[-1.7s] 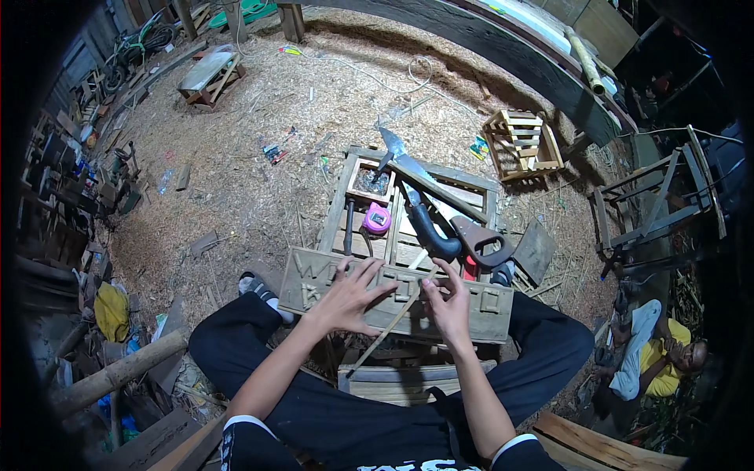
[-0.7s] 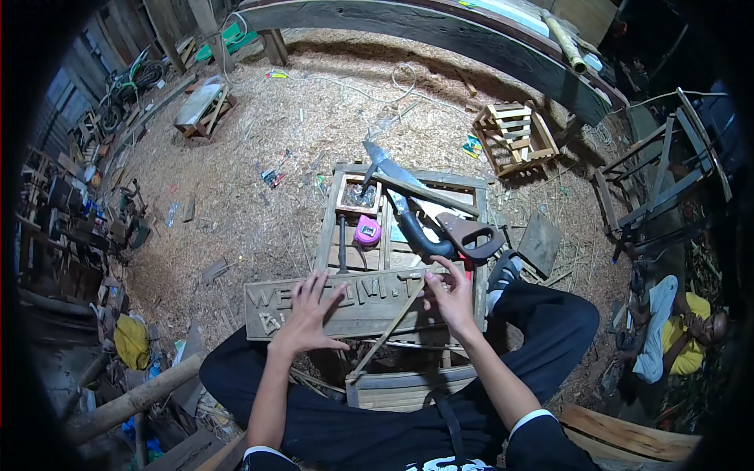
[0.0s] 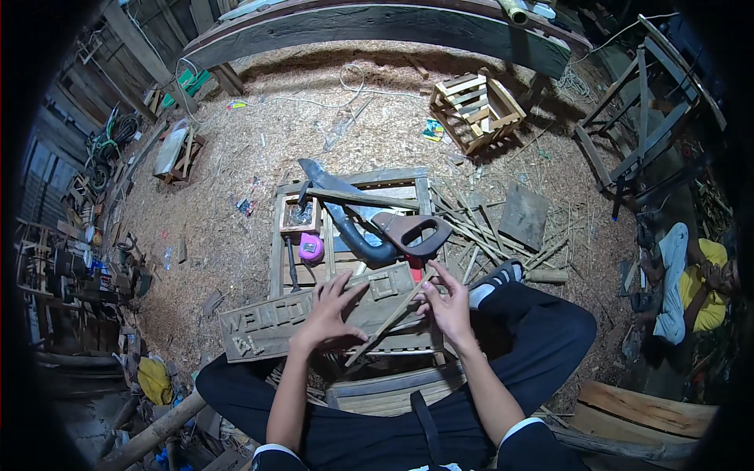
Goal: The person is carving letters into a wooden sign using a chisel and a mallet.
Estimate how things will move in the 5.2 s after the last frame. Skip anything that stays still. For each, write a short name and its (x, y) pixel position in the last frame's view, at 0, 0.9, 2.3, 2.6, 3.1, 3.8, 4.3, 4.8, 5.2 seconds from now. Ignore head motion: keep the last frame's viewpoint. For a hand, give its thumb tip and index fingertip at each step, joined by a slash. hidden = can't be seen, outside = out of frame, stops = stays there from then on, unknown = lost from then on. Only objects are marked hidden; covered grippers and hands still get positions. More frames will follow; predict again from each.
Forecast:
wooden sign board with raised letters: (324, 313) (330, 325) (329, 326) (329, 326) (342, 319) stops
thin bamboo strip: (389, 320) (389, 313) (373, 316) (374, 314) (385, 301) (387, 310) (389, 327) stops
hand saw with brown handle: (390, 225) (390, 225) (421, 255) (437, 242) (457, 253) (466, 296) (466, 299) (460, 309) (456, 307)
left hand: (367, 341)/(367, 280) (379, 312)/(383, 290) (424, 347)/(419, 288) (415, 351)/(420, 288) (432, 325)/(438, 283) (432, 299)/(436, 284) (428, 310)/(430, 293) (438, 302)/(432, 299) (439, 302)/(433, 297)
right hand: (422, 281)/(427, 258) (442, 289)/(440, 283) (443, 301)/(450, 284) (455, 311)/(463, 296) (462, 299)/(468, 291) (463, 341)/(473, 352) (469, 343)/(479, 352) (464, 351)/(471, 363) (466, 349)/(473, 353)

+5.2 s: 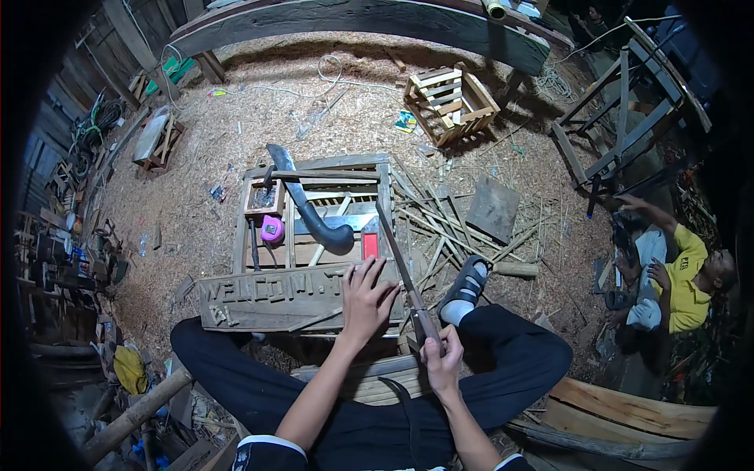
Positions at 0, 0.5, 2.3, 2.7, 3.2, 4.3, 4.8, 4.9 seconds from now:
hand saw with brown handle: (411, 291) (410, 291) (414, 302) stops
right hand: (424, 335)/(432, 340) (421, 325)/(430, 305) (426, 334)/(435, 314) (426, 335)/(434, 316) (429, 342)/(438, 324) (427, 344)/(436, 324) stops

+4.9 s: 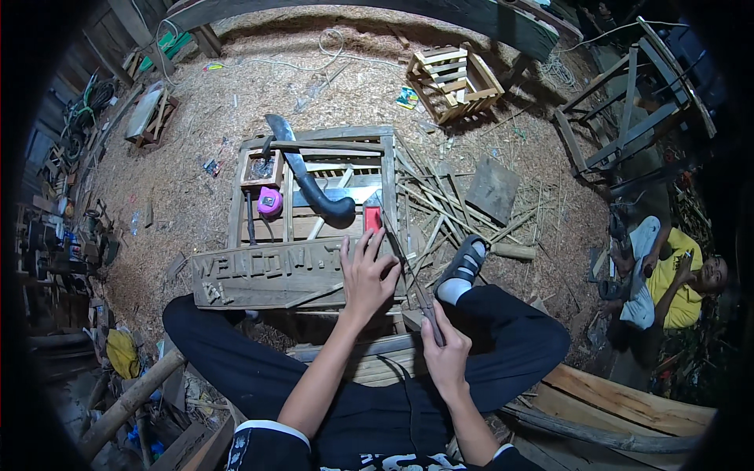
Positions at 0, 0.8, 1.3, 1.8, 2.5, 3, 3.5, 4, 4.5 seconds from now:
hand saw with brown handle: (415, 280) (416, 288) (415, 278) (418, 281) (414, 275) (412, 271) (415, 278) (410, 266) (416, 282)

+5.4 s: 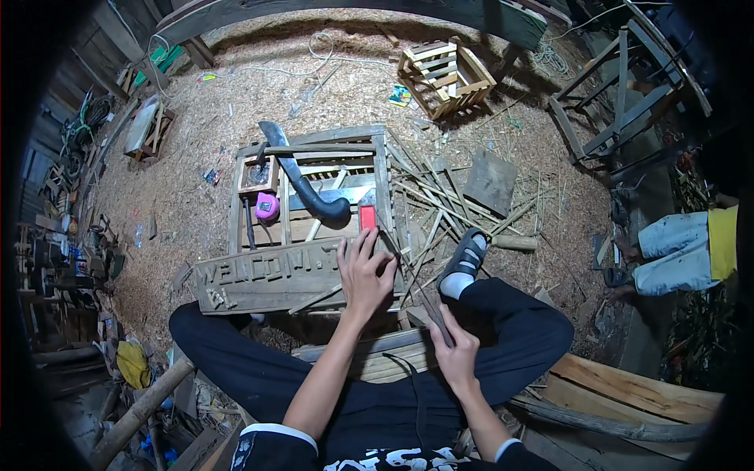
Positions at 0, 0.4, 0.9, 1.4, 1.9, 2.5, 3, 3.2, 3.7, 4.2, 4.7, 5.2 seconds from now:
hand saw with brown handle: (416, 281) (417, 282) (408, 265) (417, 282) (409, 268) (415, 273) (421, 282) (410, 265) (416, 275) (407, 259) (417, 278) (409, 263)
right hand: (429, 318)/(439, 296) (433, 319)/(441, 299) (427, 311)/(437, 291) (431, 319)/(441, 299) (428, 312)/(437, 292) (430, 316)/(439, 298) (432, 316)/(442, 298) (429, 310)/(437, 291) (431, 311)/(441, 293) (423, 302)/(433, 283) (433, 314)/(442, 296) (426, 305)/(435, 286)

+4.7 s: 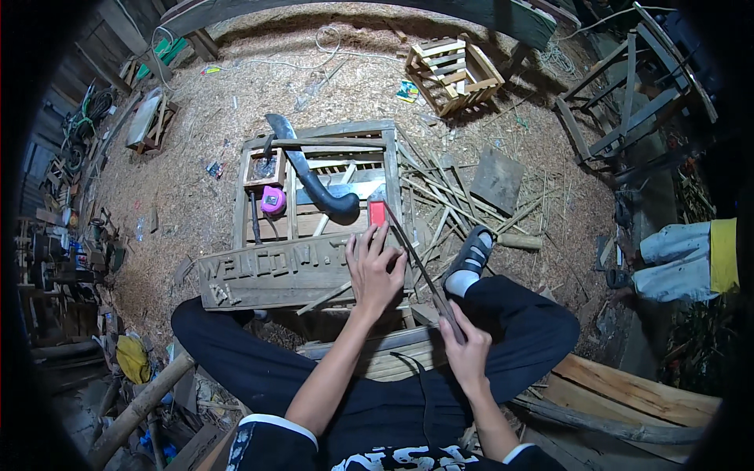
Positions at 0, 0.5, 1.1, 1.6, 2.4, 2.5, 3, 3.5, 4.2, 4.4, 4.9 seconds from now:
hand saw with brown handle: (426, 277) (419, 261) (409, 249) (426, 278) (422, 271) (426, 281) (426, 272) (422, 271) (420, 267) (417, 261) (427, 277)
right hand: (441, 313)/(451, 295) (435, 304)/(444, 284) (432, 295)/(435, 276) (441, 316)/(444, 296) (440, 315)/(444, 296) (446, 322)/(449, 303) (447, 312)/(449, 294) (442, 311)/(445, 291) (440, 308)/(443, 289) (439, 303)/(443, 284) (444, 318)/(448, 299)

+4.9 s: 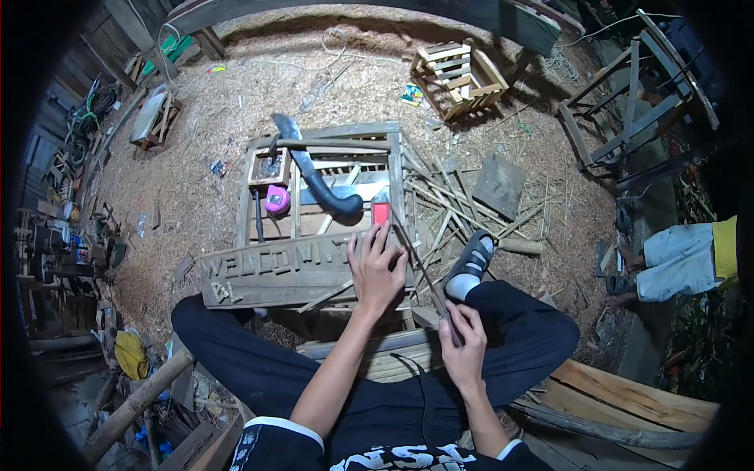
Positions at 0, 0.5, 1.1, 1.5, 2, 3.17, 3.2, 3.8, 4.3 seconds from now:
hand saw with brown handle: (428, 279) (428, 280) (425, 274) (424, 274) (422, 271) (413, 251) (414, 251) (425, 273) (432, 284)
right hand: (444, 320)/(448, 301) (445, 318)/(449, 299) (444, 312)/(448, 293) (441, 313)/(446, 295) (440, 312)/(445, 293) (436, 301)/(441, 284) (434, 297)/(439, 279) (443, 309)/(447, 293) (451, 322)/(456, 305)

